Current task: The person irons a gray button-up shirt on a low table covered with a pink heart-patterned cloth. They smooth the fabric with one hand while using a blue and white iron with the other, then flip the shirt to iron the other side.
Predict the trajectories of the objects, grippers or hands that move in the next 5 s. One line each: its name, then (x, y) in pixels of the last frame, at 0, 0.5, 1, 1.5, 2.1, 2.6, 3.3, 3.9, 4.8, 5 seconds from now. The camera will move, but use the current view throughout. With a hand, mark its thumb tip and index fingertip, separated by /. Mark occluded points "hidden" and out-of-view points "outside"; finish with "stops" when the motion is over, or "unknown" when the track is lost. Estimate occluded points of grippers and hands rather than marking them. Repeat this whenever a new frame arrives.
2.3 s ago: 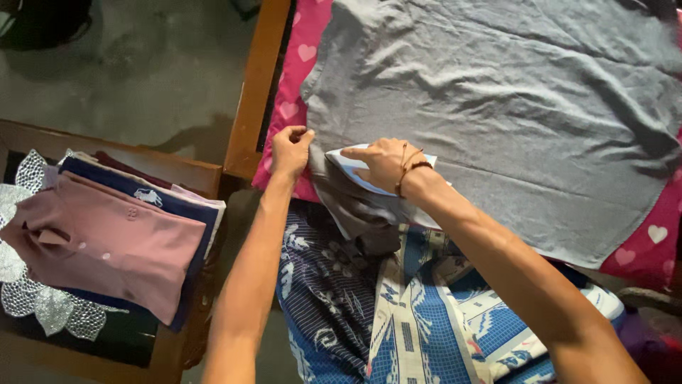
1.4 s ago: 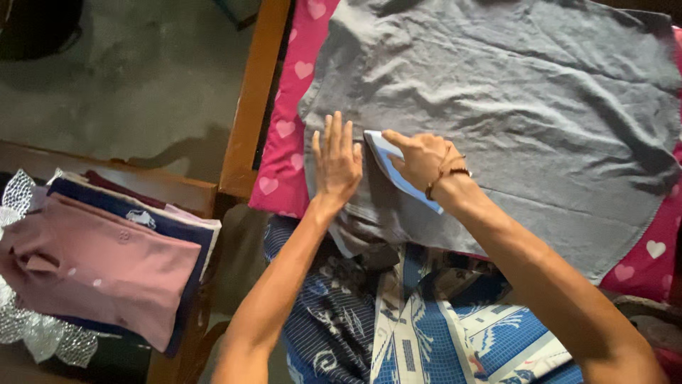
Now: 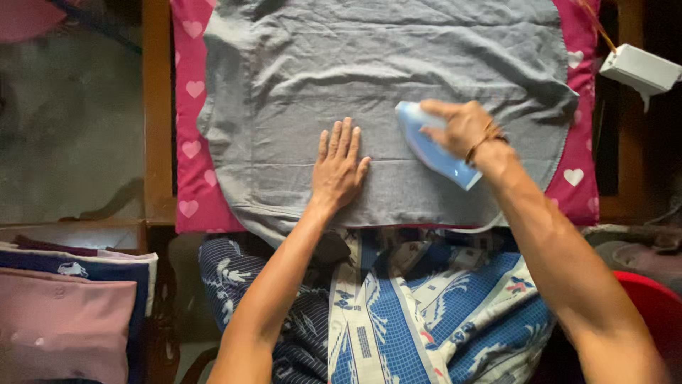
blue and white iron: (439, 144) (494, 192) outside (636, 32) (414, 21) (407, 1) (452, 28) (498, 55) (546, 96) (476, 133)
left hand: (368, 159)/(356, 128) (386, 172)/(373, 140) (511, 187)/(509, 154) (472, 116)/(460, 84) (359, 46)/(339, 15) (351, 10)/outside (401, 40)/(386, 6) (447, 69)/(438, 32) (424, 110)/(420, 75) (390, 111)/(381, 77)
right hand: (422, 127)/(421, 101) (486, 177)/(483, 153) outside (599, 42)/(590, 33) (385, 14)/outside outside (434, 6)/outside (485, 32)/(505, 22) (529, 66)/(547, 52) (457, 122)/(464, 102)

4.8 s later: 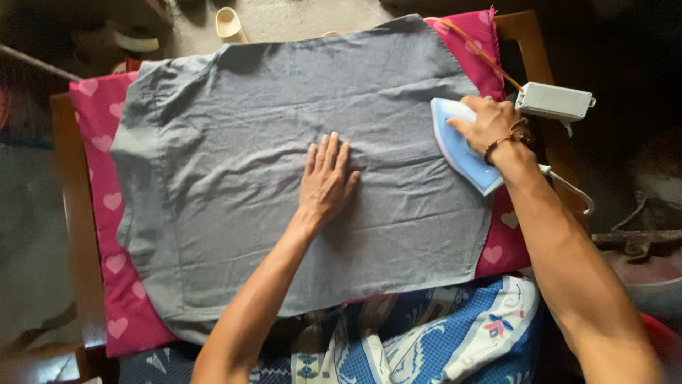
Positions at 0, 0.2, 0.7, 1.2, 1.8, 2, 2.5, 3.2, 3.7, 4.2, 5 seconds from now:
blue and white iron: (469, 144) (408, 192) (324, 176) (220, 170) (220, 119) (205, 121) (201, 128) (267, 105) (292, 109) (331, 124) (355, 68)
gray button-up shirt: (304, 176) (304, 176) (304, 176) (304, 176) (301, 171) (306, 173) (307, 168) (304, 173) (298, 163) stops
left hand: (356, 174)/(344, 141) (322, 181)/(305, 150) (233, 193)/(203, 166) (178, 184)/(156, 166) (134, 145)/(135, 156) (145, 122)/(141, 128) (143, 118)/(151, 129) (150, 136)/(128, 128) (234, 108)/(211, 84) (272, 108)/(240, 80) (311, 75)/(291, 44)
right hand: (444, 119)/(459, 102) (386, 185)/(391, 163) (301, 177)/(298, 156) (195, 177)/(186, 157) (191, 114)/(194, 96) (179, 120)/(182, 99) (180, 134)/(179, 112) (245, 94)/(250, 76) (271, 100)/(274, 83) (312, 116)/(314, 96) (337, 53)/(341, 30)

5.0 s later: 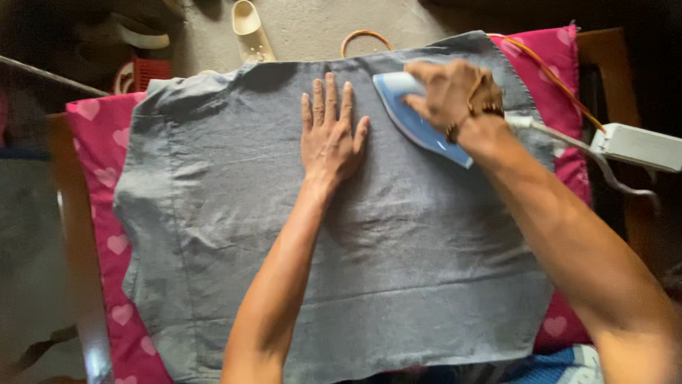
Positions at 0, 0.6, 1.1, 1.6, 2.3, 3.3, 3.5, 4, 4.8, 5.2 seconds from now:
blue and white iron: (424, 117) (521, 108) (513, 220) (391, 254) (219, 297) (206, 327) (191, 317) (366, 316) outside (681, 254)
gray button-up shirt: (341, 219) (341, 219) (341, 219) (341, 219) (341, 219) (344, 224) (340, 225) (378, 252) stops
left hand: (367, 119)/(346, 82) (408, 153)/(386, 112) (391, 213)/(375, 175) (270, 266)/(244, 236) (161, 285)/(130, 270) (156, 262)/(158, 259) (154, 267)/(150, 255) (287, 289)/(272, 268) (558, 322)/(553, 292) (611, 332)/(609, 302)
right hand: (404, 99)/(410, 72) (502, 81)/(522, 58) (496, 207)/(502, 184) (365, 258)/(355, 230) (193, 310)/(189, 287) (183, 342)/(174, 314) (169, 329)/(161, 309) (344, 327)/(335, 300) outside (672, 279)/outside

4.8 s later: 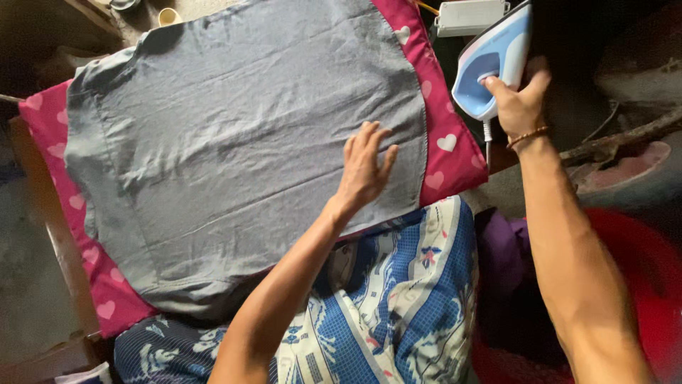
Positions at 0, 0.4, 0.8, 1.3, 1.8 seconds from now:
blue and white iron: (492, 66) (487, 77) (489, 82) (481, 84) (481, 84)
left hand: (395, 151)/(387, 131) (430, 145)/(426, 123) (377, 175)/(366, 148) (249, 276)/(231, 234) (208, 274)/(201, 272)
right hand: (491, 80)/(526, 62) (485, 98)/(500, 80) (461, 99)/(494, 86) (328, 243)/(330, 208) (356, 217)/(349, 195)

